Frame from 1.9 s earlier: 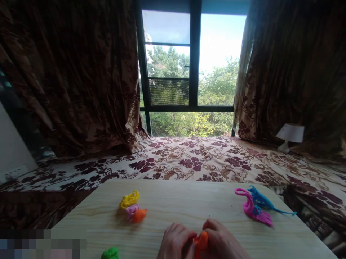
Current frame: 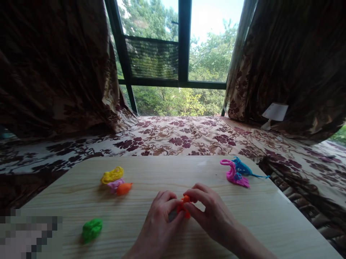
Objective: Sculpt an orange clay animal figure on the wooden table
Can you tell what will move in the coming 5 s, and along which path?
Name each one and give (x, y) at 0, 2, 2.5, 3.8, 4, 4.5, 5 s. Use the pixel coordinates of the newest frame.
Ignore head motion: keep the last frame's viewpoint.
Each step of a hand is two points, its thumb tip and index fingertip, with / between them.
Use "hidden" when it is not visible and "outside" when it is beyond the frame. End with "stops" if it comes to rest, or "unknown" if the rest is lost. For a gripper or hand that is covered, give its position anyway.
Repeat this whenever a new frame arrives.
right hand: (187, 205)/(184, 199) (186, 211)/(185, 211) (192, 211)/(189, 212) (188, 212)/(187, 211) unknown

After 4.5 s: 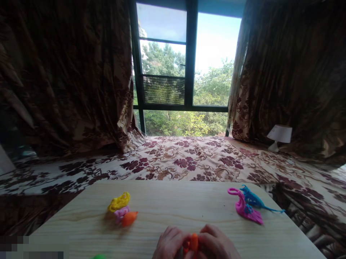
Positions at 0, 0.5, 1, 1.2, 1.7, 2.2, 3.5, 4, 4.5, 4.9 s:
orange clay animal figure: (193, 243) (192, 246) (193, 252) (194, 252) (194, 248) stops
orange clay lump: (129, 218) (129, 218) (129, 218) (129, 218) (136, 215) outside outside outside (150, 230) (148, 232)
right hand: (198, 254)/(195, 250) (200, 253)/(196, 252) (202, 255)/(195, 250) (205, 248)/(197, 240) (221, 228)/(214, 218) outside outside/(202, 253) outside outside outside

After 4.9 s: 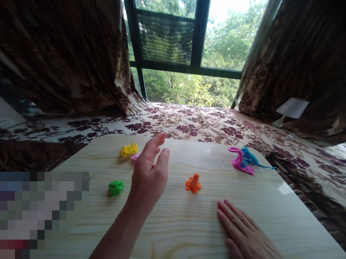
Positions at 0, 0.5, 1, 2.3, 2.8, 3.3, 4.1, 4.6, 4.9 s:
thin orange clay strip: (223, 204) (222, 208) (221, 212) (209, 185) (211, 193) (214, 202) (226, 207) (222, 190) (206, 156)
left hand: (167, 149)/(166, 134) (174, 156)/(178, 146) (177, 165)/(184, 157) (174, 166)/(181, 157) (175, 165)/(180, 158) (178, 164)/(182, 158) (187, 162)/(194, 153) (192, 163)/(201, 157) (192, 152)/(198, 148)
right hand: (227, 234)/(216, 208) (219, 231)/(212, 201) (221, 251)/(212, 219) (208, 190)/(207, 169) unknown

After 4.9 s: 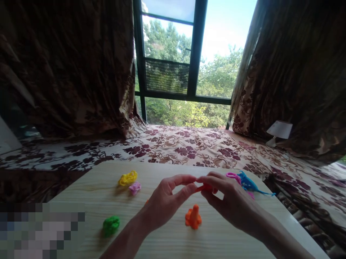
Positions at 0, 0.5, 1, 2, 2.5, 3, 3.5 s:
thin orange clay strip: (206, 187) (193, 185) (207, 167) (221, 214) (204, 199) (197, 199) (200, 198)
left hand: (193, 184)/(198, 179) (187, 187)/(192, 188) (180, 185)/(182, 189) (188, 199)/(194, 199) (200, 207)/(204, 197) (199, 202)/(200, 195) (197, 200)/(197, 195)
right hand: (207, 191)/(198, 184) (192, 188)/(186, 188) (207, 168)/(204, 169) (226, 219)/(220, 216) (206, 201)/(206, 197) (208, 205)/(199, 196) (208, 204)/(201, 201)

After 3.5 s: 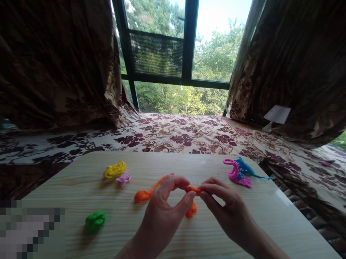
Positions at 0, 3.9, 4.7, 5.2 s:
thin orange clay strip: (193, 190) hidden (230, 209) (203, 180)
left hand: (190, 193)/(190, 187) (179, 186)/(183, 184) (179, 185)/(182, 183) (176, 182)/(186, 178)
right hand: (202, 197)/(194, 194) (216, 235)/(211, 202) (237, 210)/(226, 197) (207, 183)/(203, 184)

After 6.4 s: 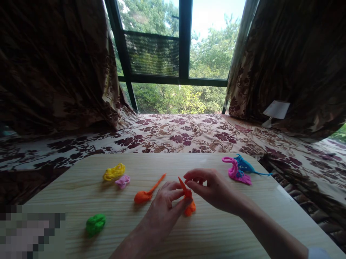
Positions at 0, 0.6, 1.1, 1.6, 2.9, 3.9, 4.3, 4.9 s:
orange clay animal figure: (189, 206) (187, 205) (189, 200) stops
orange clay lump: (142, 197) (142, 197) (142, 197) (142, 197) (165, 240) hidden hidden hidden
left hand: (189, 198)/(197, 198) (184, 201)/(194, 196) (190, 200)/(196, 194) (189, 201)/(191, 196) (189, 220)/(191, 235) (170, 190)/(179, 182) (167, 194)/(179, 183) (167, 193)/(180, 183)
right hand: (192, 184)/(185, 184) (193, 204)/(190, 201) (195, 199)/(191, 197) (197, 197)/(190, 194) (193, 225)/(186, 225) outside/(212, 235) outside/(207, 234) outside/(209, 246)

